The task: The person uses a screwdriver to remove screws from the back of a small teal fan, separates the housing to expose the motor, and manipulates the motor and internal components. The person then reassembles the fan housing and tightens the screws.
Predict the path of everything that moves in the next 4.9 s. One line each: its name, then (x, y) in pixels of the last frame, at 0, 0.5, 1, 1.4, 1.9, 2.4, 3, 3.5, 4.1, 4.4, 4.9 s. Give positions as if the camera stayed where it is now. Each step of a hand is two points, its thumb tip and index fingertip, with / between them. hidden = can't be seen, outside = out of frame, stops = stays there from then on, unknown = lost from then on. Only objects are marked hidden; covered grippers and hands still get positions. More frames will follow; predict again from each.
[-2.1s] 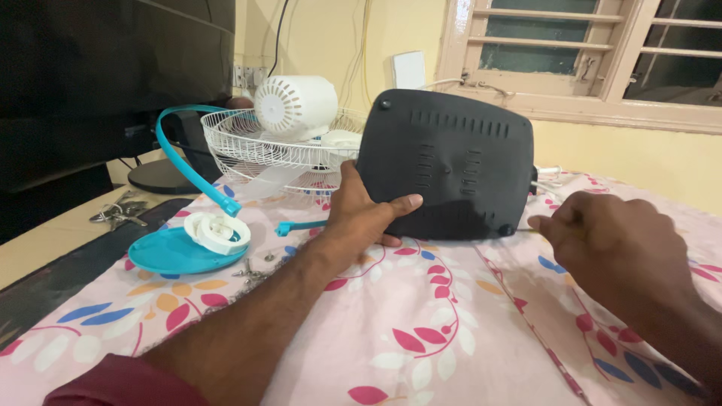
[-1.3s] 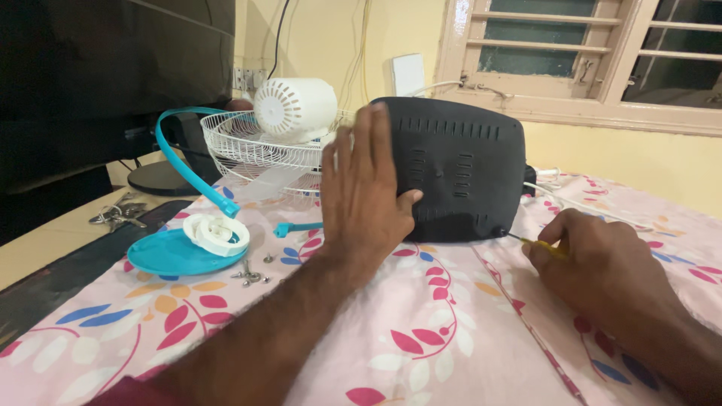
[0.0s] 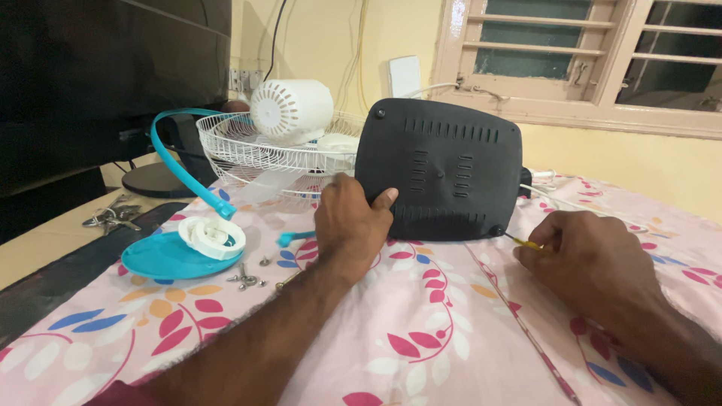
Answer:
yellow screwdriver: (534, 246) (535, 236) (518, 231) (539, 238) (517, 230) (535, 235) (537, 241) (524, 234) (522, 232) (520, 232) (516, 230)
right hand: (519, 256)/(540, 253) (534, 224)/(548, 245) (526, 233)/(546, 251) (528, 239)/(548, 235) (523, 234)/(549, 255) (526, 242)/(544, 240) (524, 254)/(543, 254) (543, 239)/(549, 265) (532, 239)/(554, 262) (518, 223)/(548, 247) (526, 231)/(553, 243)

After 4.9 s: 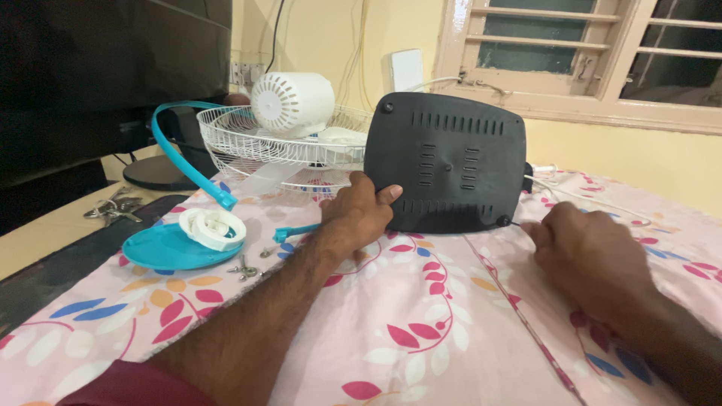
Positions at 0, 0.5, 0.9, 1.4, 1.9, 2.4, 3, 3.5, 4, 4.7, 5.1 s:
yellow screwdriver: (519, 224) (526, 228) (532, 231) (535, 225) (522, 226) (510, 227) (508, 229) (505, 228) (505, 231) (504, 228) (521, 234)
black rubber foot with screw: (504, 221) (496, 231) (502, 223) (503, 225) (495, 226) (489, 224) stops
left hand: (396, 187)/(363, 194) (385, 189)/(355, 195) (393, 182)/(363, 188) (391, 179)/(363, 185) (384, 175)/(360, 183) stops
right hand: (528, 226)/(555, 238) (511, 227)/(531, 237) (517, 237)/(542, 228) (529, 233)/(542, 223) (504, 204)/(509, 217) (515, 232)/(532, 222) (518, 234)/(540, 247) (518, 234)/(543, 247) (512, 237)/(536, 250) (516, 241)/(535, 249) (515, 243)/(539, 235)

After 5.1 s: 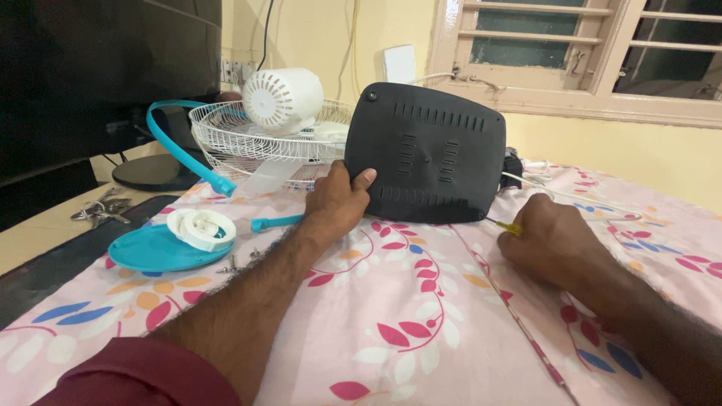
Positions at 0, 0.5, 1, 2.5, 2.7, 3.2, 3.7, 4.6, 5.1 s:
yellow screwdriver: (511, 228) (490, 222) (499, 224) (500, 223) (498, 222) (510, 223) (517, 223) (500, 222) (513, 221)
right hand: (505, 237)/(530, 229) (494, 236)/(516, 248) (499, 235)/(523, 251) (499, 233)/(521, 242) (502, 234)/(520, 238) (498, 230)/(521, 227) (495, 223)/(522, 228) (504, 234)/(519, 234) (502, 226)/(522, 229)

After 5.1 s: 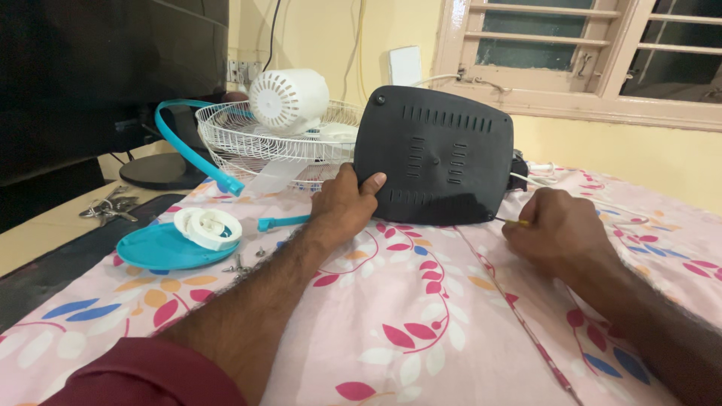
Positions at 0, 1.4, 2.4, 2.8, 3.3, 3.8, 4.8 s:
yellow screwdriver: (519, 223) hidden (588, 247) stops
black rubber foot with screw: hidden hidden (613, 272) (606, 268) (473, 230) (377, 211) (382, 212)
left hand: (382, 174)/(357, 184) (385, 177)/(357, 184) (388, 191)/(352, 139) (371, 182)/(358, 167) (371, 183)/(360, 173) (368, 176)/(359, 172) (374, 171)/(374, 196)
right hand: (507, 228)/(527, 232) (502, 222)/(522, 222) (611, 230)/(606, 229) (612, 269)/(599, 264) (481, 236)/(480, 237) (386, 206)/(384, 203) (396, 217)/(393, 209)

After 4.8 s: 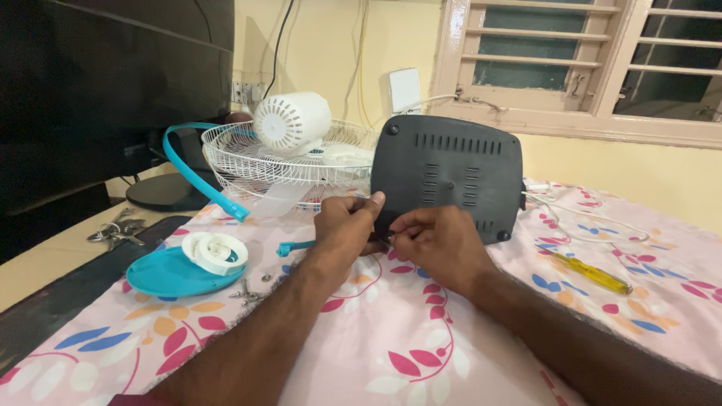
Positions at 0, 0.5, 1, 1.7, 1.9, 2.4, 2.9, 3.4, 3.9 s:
left hand: (379, 196)/(379, 220) (382, 201)/(384, 218) (381, 200)/(382, 218) (381, 199)/(382, 217) (381, 199)/(385, 216) (381, 199)/(384, 216) (386, 232)/(389, 215) stops

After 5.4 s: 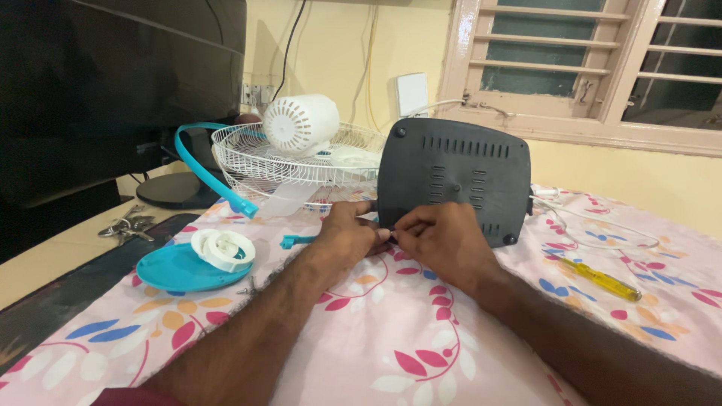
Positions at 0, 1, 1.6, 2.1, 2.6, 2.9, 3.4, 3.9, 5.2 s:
yellow screwdriver: (600, 279) (600, 279) (600, 279) (600, 279) (468, 233) (429, 249) (431, 250) (429, 250) (447, 236)
right hand: (401, 235)/(400, 231) (406, 231)/(405, 231) (401, 234)/(407, 248) (594, 260)/(609, 258) (493, 252)/(497, 255) (442, 261)/(451, 266) (444, 263)/(454, 268) (446, 261)/(454, 272) (424, 242)/(428, 235)

